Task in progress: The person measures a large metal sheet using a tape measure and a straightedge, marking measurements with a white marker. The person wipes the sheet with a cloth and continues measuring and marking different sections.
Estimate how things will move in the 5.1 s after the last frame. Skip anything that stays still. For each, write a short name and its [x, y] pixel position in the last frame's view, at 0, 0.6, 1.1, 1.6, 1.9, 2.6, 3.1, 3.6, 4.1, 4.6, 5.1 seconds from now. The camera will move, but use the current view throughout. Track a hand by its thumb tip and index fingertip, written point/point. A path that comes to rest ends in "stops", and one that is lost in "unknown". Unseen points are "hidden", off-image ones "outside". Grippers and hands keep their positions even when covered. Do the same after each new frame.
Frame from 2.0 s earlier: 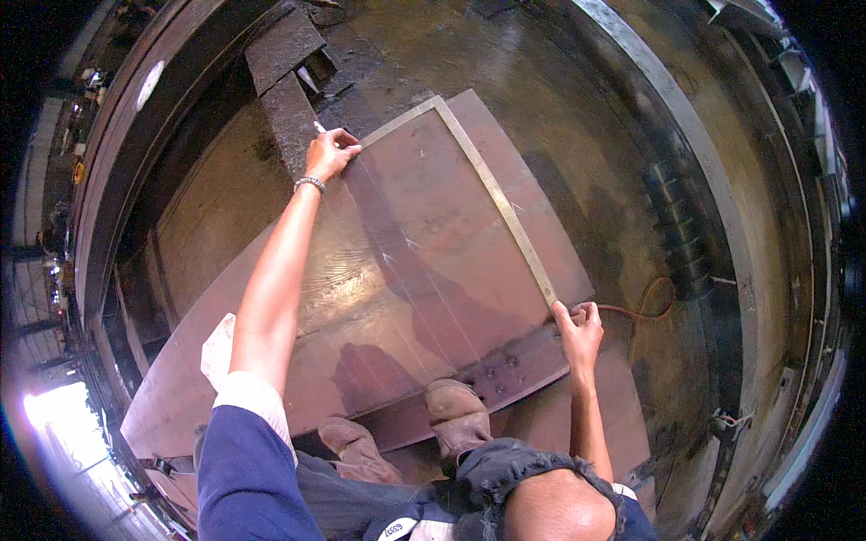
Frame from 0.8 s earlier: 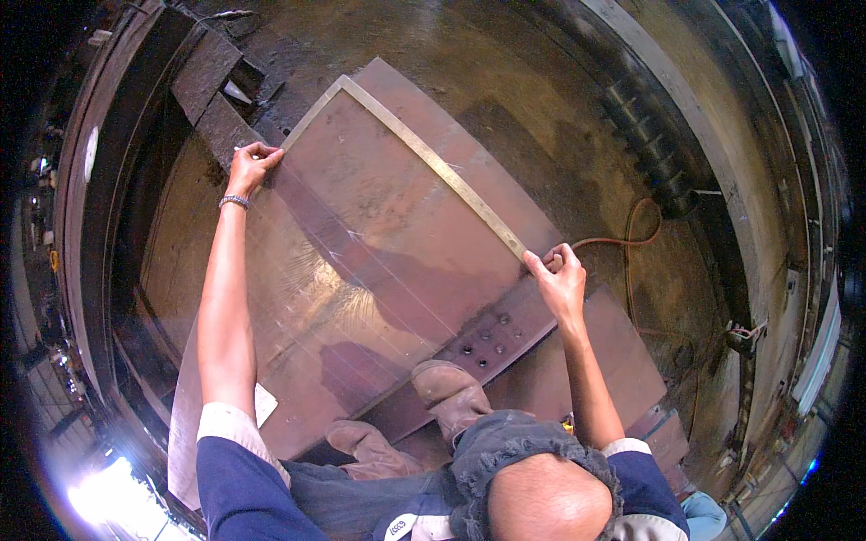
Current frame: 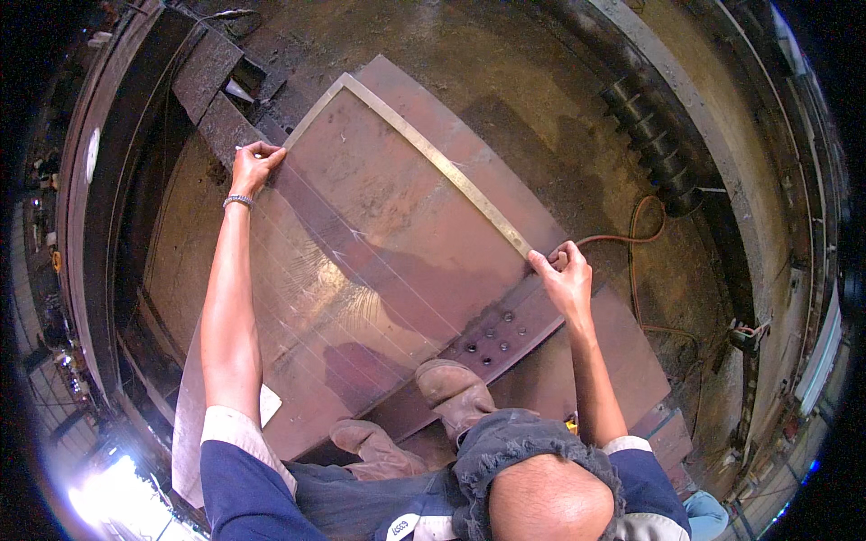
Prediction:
L-shaped metal square: [422, 146] [422, 147] [425, 149] [427, 152] [436, 155] [457, 152] [457, 159] [455, 156] [398, 160] [637, 229] [635, 403]
white chalk marker stick: [559, 261] [563, 257] [565, 257] [576, 243] [490, 164] [361, 76] [385, 105] [457, 194] [524, 290] [642, 293] [635, 356]
white cigarette: [241, 149] [239, 150] [239, 150] [240, 152] [238, 152] [248, 149] [246, 151] [241, 149] [196, 187] [120, 251] [128, 356]
left hand: [284, 151]/[278, 153] [282, 152]/[277, 153] [284, 151]/[277, 152] [284, 151]/[277, 152] [284, 154]/[277, 154] [293, 150]/[285, 151] [290, 152]/[282, 153] [288, 149]/[280, 150] [241, 174]/[240, 173] [164, 234]/[167, 213] [143, 335]/[139, 332]
right hand: [534, 255]/[555, 264] [536, 253]/[557, 263] [537, 252]/[557, 263] [558, 248]/[572, 247] [495, 178]/[498, 168] [374, 82]/[378, 81] [401, 113]/[406, 113] [598, 296]/[591, 287] [534, 305]/[534, 302] [653, 303]/[642, 304] [658, 398]/[660, 402]

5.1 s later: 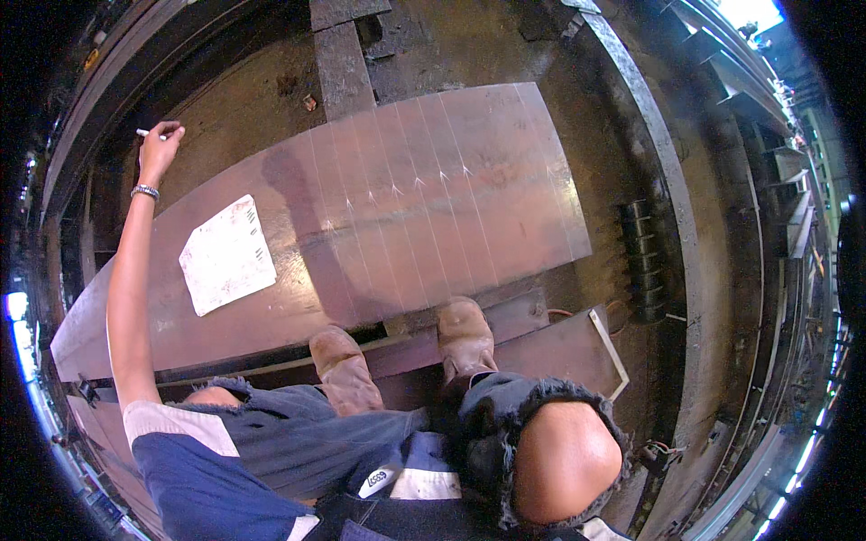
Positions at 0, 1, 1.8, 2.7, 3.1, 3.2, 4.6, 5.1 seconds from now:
L-shaped metal square: [622, 384] [608, 341] [604, 361] stops
stained white paper sheet: [227, 257] [227, 257] [227, 257] [227, 257] [227, 257] [239, 251] [627, 213] [346, 282]
white chalk marker stick: [606, 377] [556, 456] [563, 446] hidden hidden hidden hidden hidden
white cigarette: [149, 134] [143, 285] [150, 328] [158, 322] [182, 268] [182, 259] hidden hidden
left hand: [182, 127]/[178, 125] [171, 294]/[168, 290] [174, 327]/[170, 324] [183, 313]/[172, 309] [212, 269]/[192, 261] [213, 259]/[192, 250] [242, 30]/outside [204, 63]/[210, 52]
right hand: [600, 441]/[598, 448] [541, 448]/[550, 451] [543, 444]/[557, 447] [556, 428]/[568, 433] [579, 378]/[595, 377] [582, 371]/[598, 369] [654, 211]/[651, 191] [389, 276]/[381, 275]

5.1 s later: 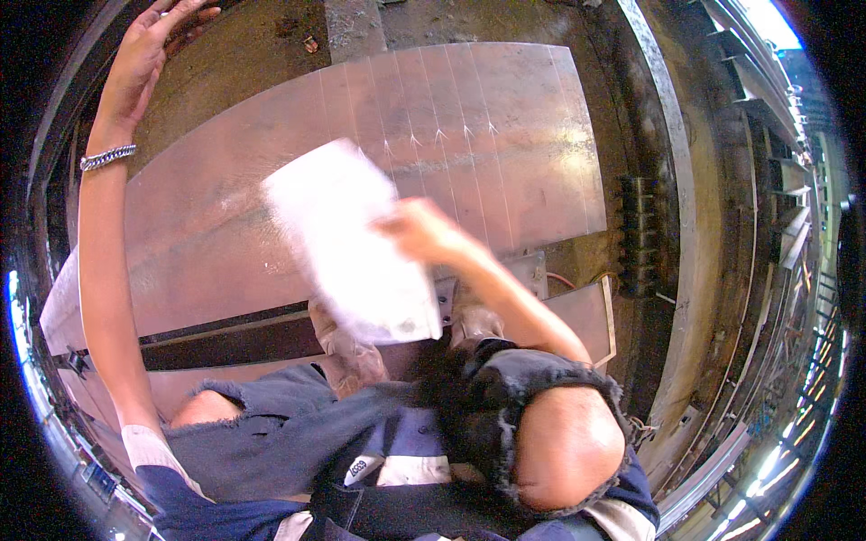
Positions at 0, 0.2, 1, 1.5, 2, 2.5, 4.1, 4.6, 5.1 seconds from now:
stained white paper sheet: [352, 243] [659, 191] [648, 154] [289, 146] [564, 23] [620, 87] [660, 88] [528, 91] [218, 255]
left hand: outside [163, 15]/[169, 2] [152, 34]/[168, 20] [155, 27]/[168, 15] [147, 46]/[158, 37] [142, 58]/[151, 51] [138, 69]/[146, 62] [124, 69]/[133, 60] [143, 60]/[152, 53]
right hand: [397, 236]/[387, 234] [662, 185]/[664, 178] [656, 146]/[658, 146] [316, 120]/[313, 114] [560, 57]/[564, 59] [612, 67]/[612, 69] [619, 65]/[625, 64] [533, 81]/[528, 71] [258, 261]/[240, 255]

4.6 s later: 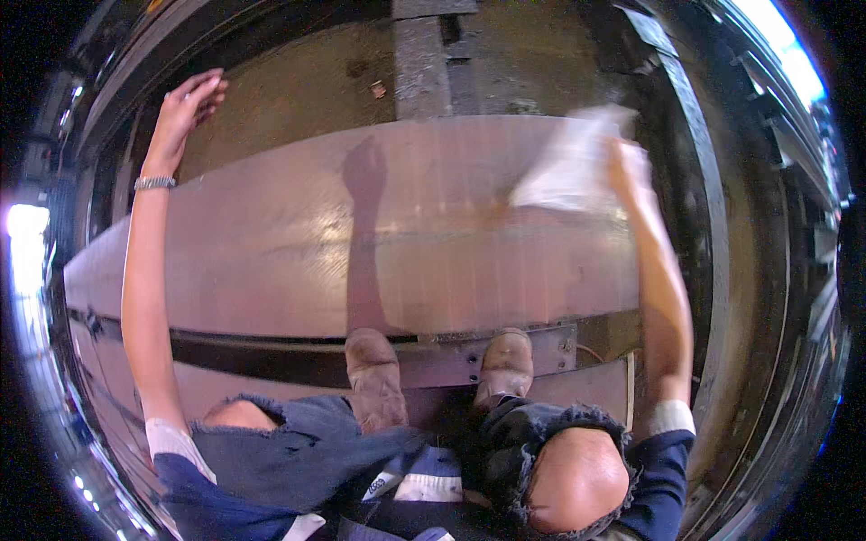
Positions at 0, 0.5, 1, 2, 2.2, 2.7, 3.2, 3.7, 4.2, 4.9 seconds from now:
stained white paper sheet: [579, 165] [288, 271] [684, 89] [350, 360] [552, 284] [353, 317] [738, 312] [550, 268] [676, 203] [736, 247]
white cigarette: hidden hidden hidden hidden hidden hidden [179, 98] hidden hidden [255, 118]
left hand: [214, 82]/[222, 75] [233, 79]/[241, 74] [220, 89]/[226, 86] [240, 87]/[245, 85] [239, 87]/[244, 81] [240, 85]/[244, 80] [212, 92]/[214, 87] [119, 101]/[124, 88] [98, 148]/[104, 132] [295, 128]/[300, 119]
right hand: [583, 157]/[579, 146] [312, 287]/[295, 278] [671, 122]/[676, 120] [416, 345]/[415, 342] [581, 266]/[581, 266] [422, 347]/[408, 328] [730, 316]/[729, 308] [592, 271]/[586, 263] [662, 236]/[666, 226] [715, 249]/[722, 242]

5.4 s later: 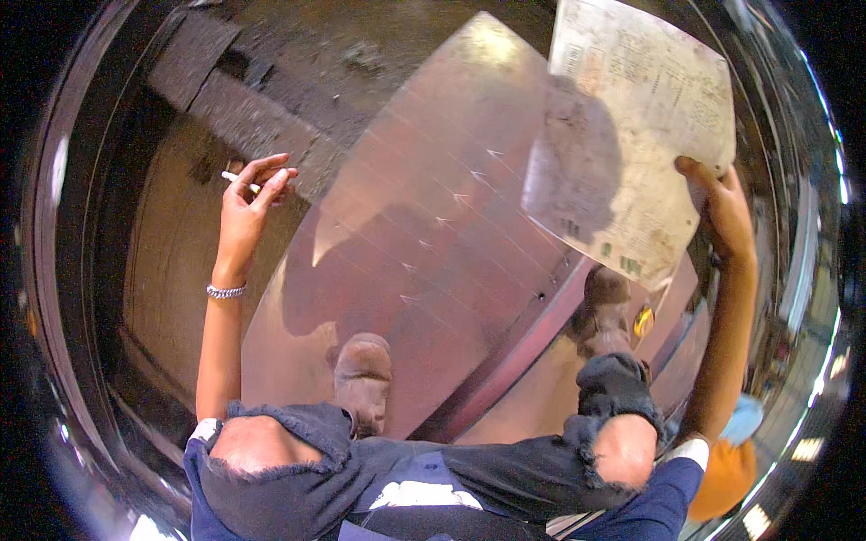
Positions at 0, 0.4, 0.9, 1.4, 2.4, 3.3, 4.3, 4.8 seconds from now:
stained white paper sheet: [629, 138] [652, 288] [635, 375] [579, 344] [577, 352] [577, 352] [574, 347] [604, 315]
white cigarette: [240, 181] [340, 168] [509, 293] [328, 228] hidden hidden hidden [395, 263]
left hand: [280, 173]/[284, 159] [398, 177]/[412, 156] [562, 343]/[572, 294] [391, 242]/[396, 198] [167, 115]/[192, 52] [233, 128]/[242, 76] [264, 138]/[282, 89] [442, 296]/[446, 251]
right hand: [683, 161]/[681, 149] [713, 332]/[708, 300] [677, 409]/[682, 377] [614, 351]/[619, 338] [656, 280]/[660, 286] [668, 335]/[669, 345] [617, 344]/[620, 338] [570, 308]/[572, 299]

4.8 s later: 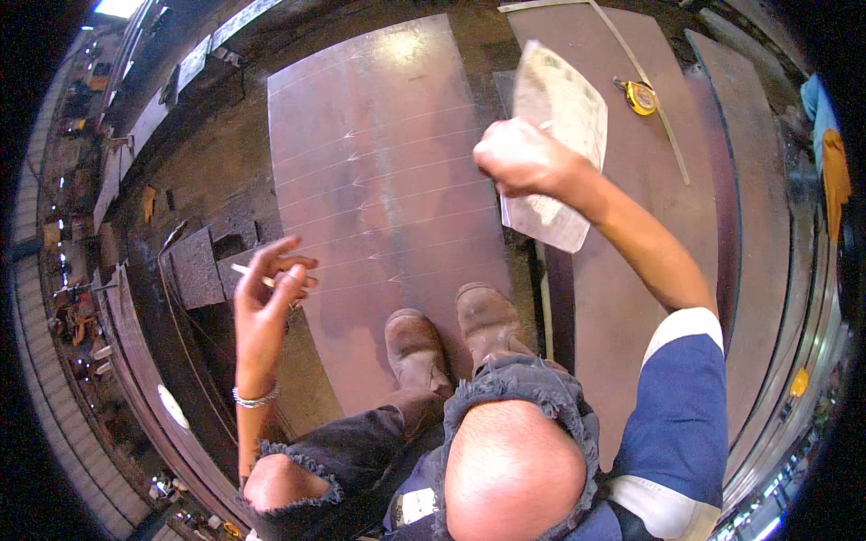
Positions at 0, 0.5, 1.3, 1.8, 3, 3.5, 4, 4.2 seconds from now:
L-shaped metal square: [636, 65] [636, 65] [636, 65] [636, 65] [639, 70] [629, 60] [588, 69] [590, 78]
stained white paper sheet: [558, 142] [593, 151] [594, 156] [590, 151] stops
white cigarette: [252, 275] [283, 282] [287, 285] stops
left hand: [298, 268]/[295, 241] [322, 275]/[324, 257] [324, 279]/[327, 261] stops
right hand: [505, 171]/[499, 163] [559, 203]/[556, 184] [560, 189]/[569, 175] [553, 180]/[556, 164] [675, 150]/[684, 146] [663, 139]/[673, 146] [608, 167]/[618, 168] [611, 149]/[626, 151]

